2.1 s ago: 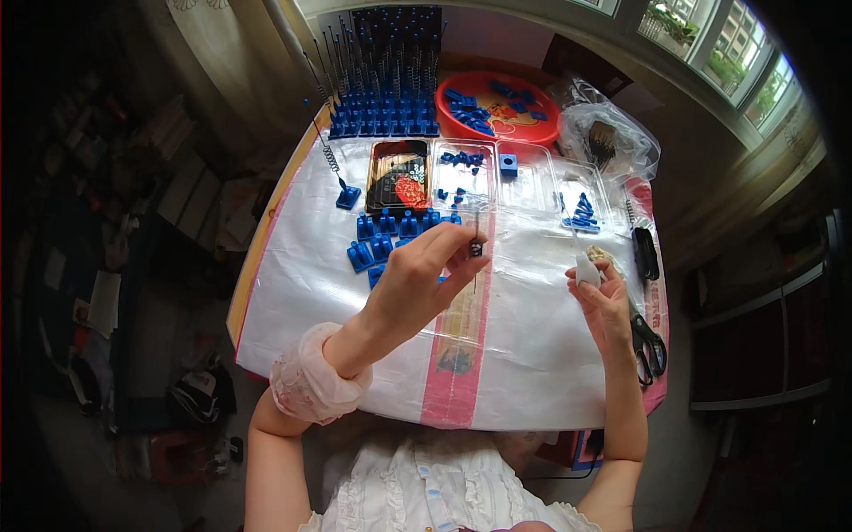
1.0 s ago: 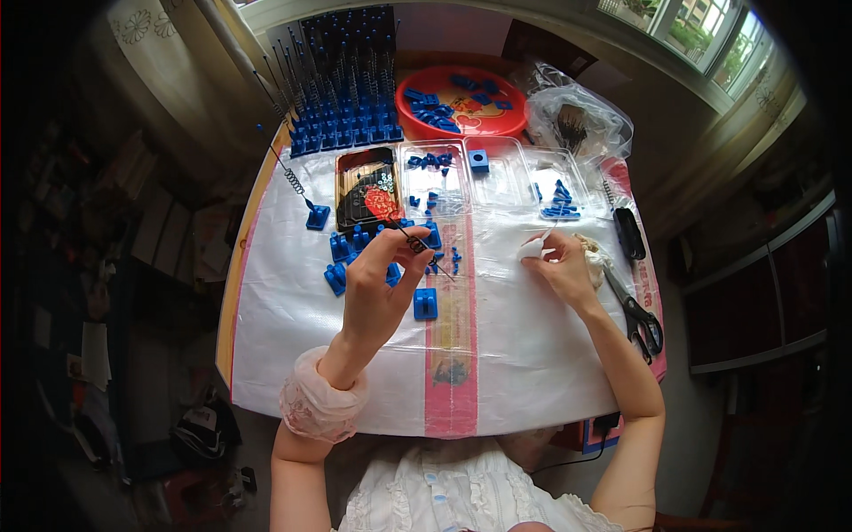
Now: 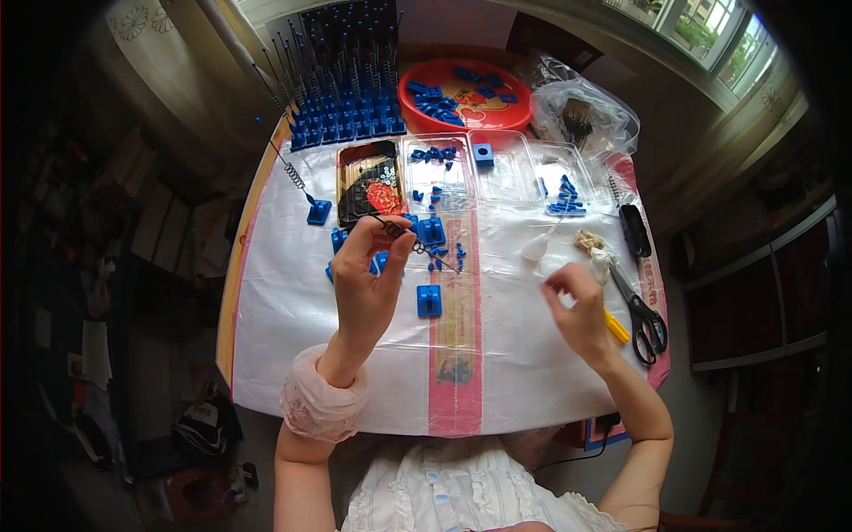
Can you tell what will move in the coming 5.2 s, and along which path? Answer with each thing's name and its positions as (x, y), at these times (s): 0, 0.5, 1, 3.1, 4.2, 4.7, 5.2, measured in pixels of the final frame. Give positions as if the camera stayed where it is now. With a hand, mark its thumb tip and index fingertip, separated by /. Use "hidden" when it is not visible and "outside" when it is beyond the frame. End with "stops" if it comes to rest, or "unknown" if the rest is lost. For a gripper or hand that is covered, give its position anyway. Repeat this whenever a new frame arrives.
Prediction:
black coiled wire antenna: (406, 238) (368, 217) (398, 228) (629, 280) (599, 302) stops
left hand: (412, 234)/(404, 230) (383, 218)/(380, 216) (404, 227)/(400, 226) (511, 316)/(516, 311) (510, 318)/(519, 316) stops
right hand: (544, 283)/(550, 279) (469, 272)/(465, 266) (486, 295)/(485, 289) (584, 288)/(584, 287) (551, 311)/(554, 313) stops

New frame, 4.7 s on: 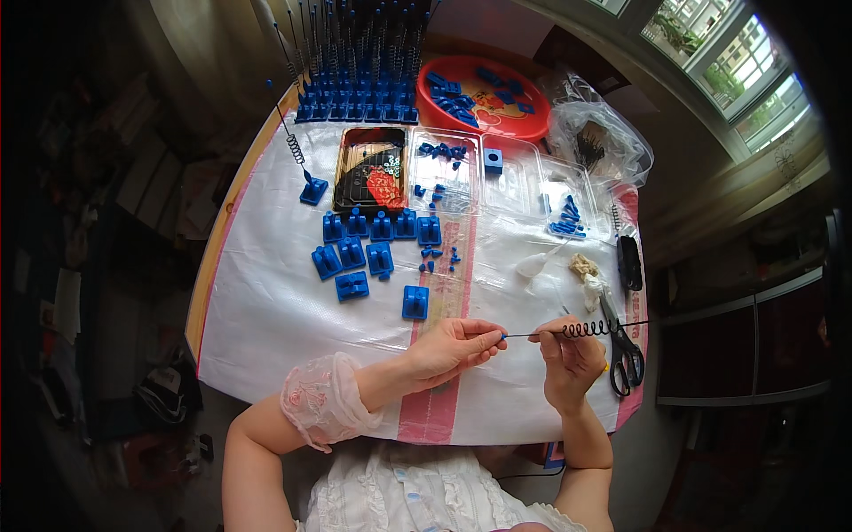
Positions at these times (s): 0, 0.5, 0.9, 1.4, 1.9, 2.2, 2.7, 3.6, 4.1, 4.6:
black coiled wire antenna: (587, 329) (585, 328) (583, 329) (583, 328) (582, 326) (580, 326) (574, 330) (505, 304) stops
left hand: (495, 334)/(505, 333) (495, 333)/(504, 334) (495, 334)/(505, 334) (495, 335)/(505, 335) (496, 335)/(506, 335) (496, 334)/(506, 336) (497, 336)/(508, 337) (496, 325)/(512, 285) (495, 316)/(513, 300) (491, 316)/(510, 299)
right hand: (538, 332)/(540, 336) (537, 331)/(540, 335) (536, 332)/(539, 335) (536, 332)/(538, 334) (535, 332)/(537, 334) (534, 333)/(537, 335) (530, 334)/(535, 336) (488, 320)/(490, 311) (501, 325)/(505, 303) (591, 291)/(598, 280)

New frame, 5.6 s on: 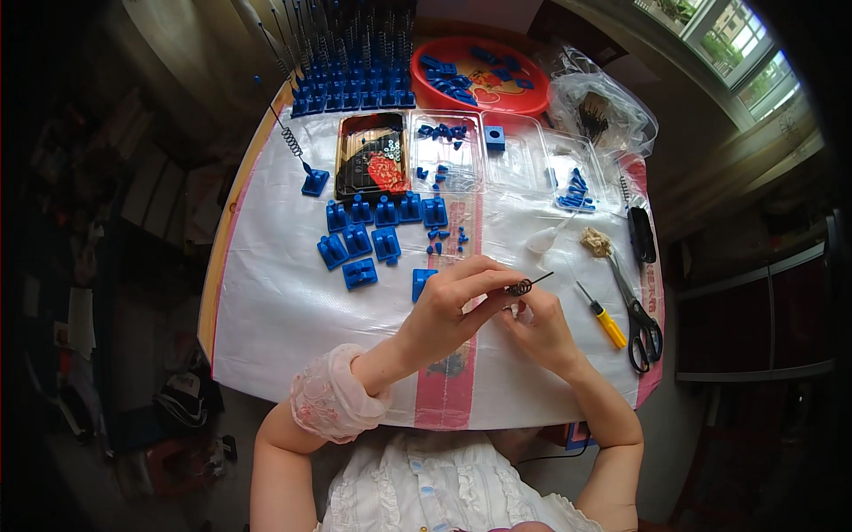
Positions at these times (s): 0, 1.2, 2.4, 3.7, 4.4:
crumpled white tissue: (518, 310) (515, 308) (563, 288) (615, 292) (615, 292)
left hand: (506, 299)/(522, 277) (506, 296)/(521, 275) (505, 297)/(520, 275) (511, 296)/(506, 258) (424, 249)/(423, 238)
right hand: (499, 308)/(497, 288) (504, 309)/(500, 289) (555, 290)/(559, 279) (508, 291)/(515, 269) (511, 285)/(516, 271)

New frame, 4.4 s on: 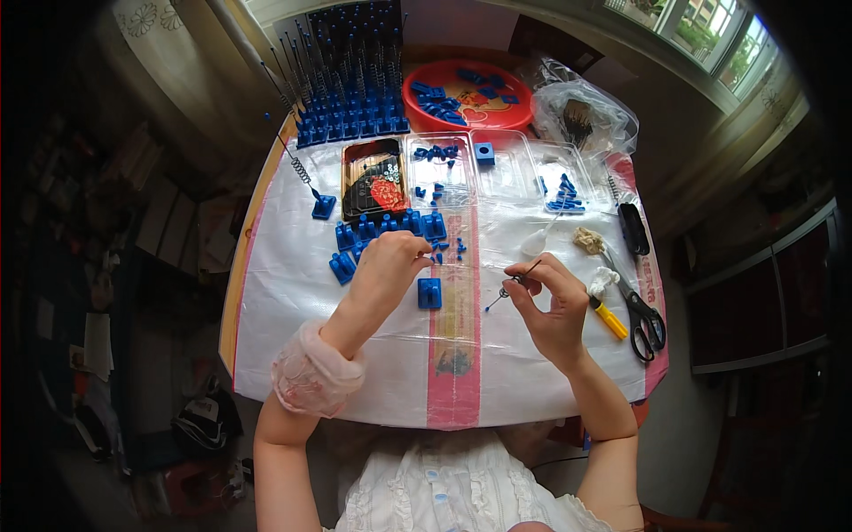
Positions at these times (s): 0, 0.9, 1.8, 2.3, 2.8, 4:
blue cone-shaped sleeve: hidden hidden (518, 222) (525, 227) (528, 232) (517, 263)
left hand: (427, 260)/(426, 251) (518, 248)/(533, 234) (519, 231)/(525, 190) (524, 237)/(531, 189) (524, 244)/(541, 197) (491, 300)/(491, 252)

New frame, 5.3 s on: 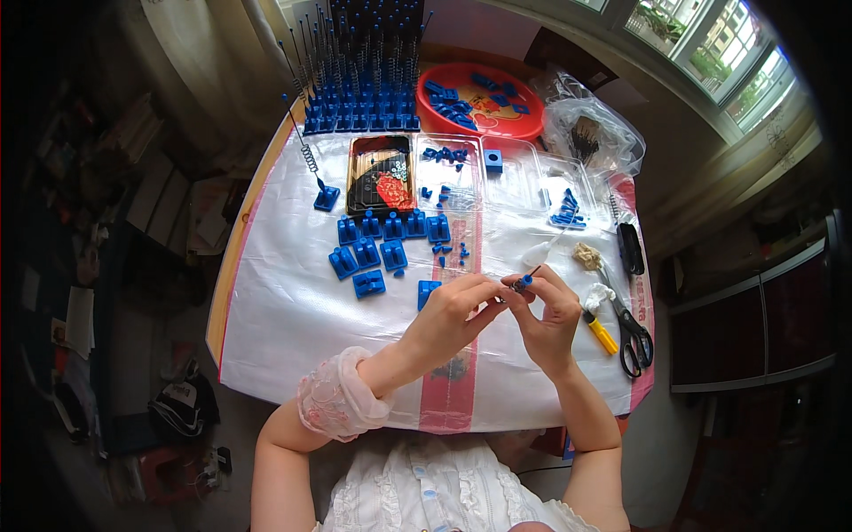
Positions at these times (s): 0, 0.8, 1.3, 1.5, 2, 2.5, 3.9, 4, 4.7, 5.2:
black coiled wire antenna: (515, 287) (526, 291) (584, 275) (578, 277) (578, 279) (577, 283) (571, 282) (572, 282) (573, 287) (537, 308)
tiny blue tip cap: hidden hidden (505, 316) (504, 319) (508, 327) (509, 332) (505, 330) (506, 331) (517, 344) (537, 333)
blue cone-shaped sleeve: (524, 282) (548, 276) (615, 258) (609, 256) (608, 256) (606, 255) (600, 259) (599, 259) (598, 258) (525, 304)
left hand: (501, 308)/(506, 293) (503, 312)/(512, 282) (502, 326)/(500, 318) (503, 328)/(502, 323) (506, 333)/(505, 329) (507, 338)/(508, 335) (506, 337)/(505, 331) (505, 337)/(503, 333) (512, 351)/(513, 347) (463, 340)/(456, 325)
right hand: (502, 294)/(505, 278) (523, 285)/(526, 275) (595, 261)/(584, 260) (590, 262)/(579, 260) (590, 262)/(581, 263) (586, 263)/(578, 264) (578, 266)/(571, 266) (578, 267)/(572, 267) (576, 267)/(572, 268) (528, 317)/(537, 310)

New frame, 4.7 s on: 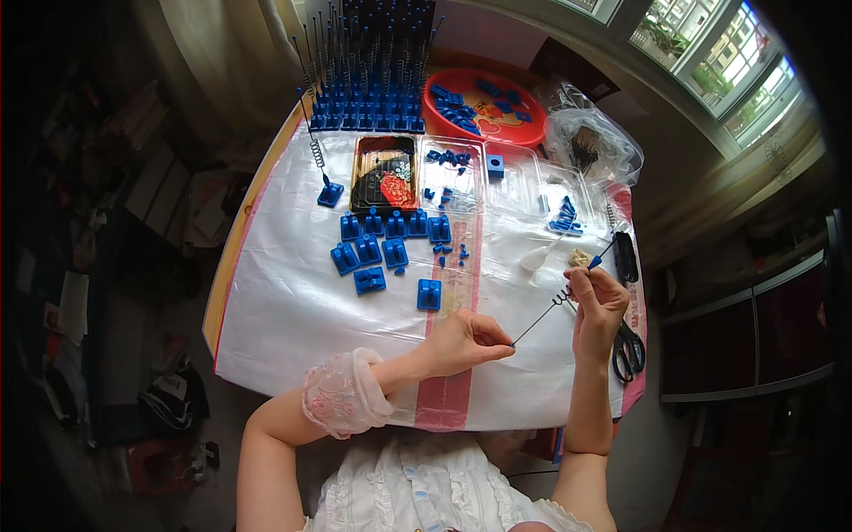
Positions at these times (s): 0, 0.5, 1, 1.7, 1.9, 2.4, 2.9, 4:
black coiled wire antenna: (570, 290) (535, 309) (490, 328) stops
small white glue bottle: (534, 259) (534, 259) (534, 259) (538, 255) (554, 251) (571, 259) (558, 272) (542, 278)
tiny blue tip cap: (513, 344) (532, 335) (550, 326) (551, 326) (551, 326) (551, 326) (551, 326) hidden
blue cone-shaped sleeve: (595, 262) (524, 305) (462, 327) stops
left hand: (508, 351)/(509, 347) (462, 337)/(455, 323) (417, 303)/(411, 287) (429, 305)/(434, 275) (431, 301)/(437, 268) (430, 303)/(434, 273) (431, 305)/(434, 270) (437, 305)/(435, 279)
right hand: (574, 271)/(569, 271) (525, 318)/(534, 312) (482, 334)/(489, 328) (531, 267)/(543, 257) (542, 260)/(548, 253) (585, 261)/(567, 254) (569, 267)/(560, 264) (555, 270)/(551, 279)

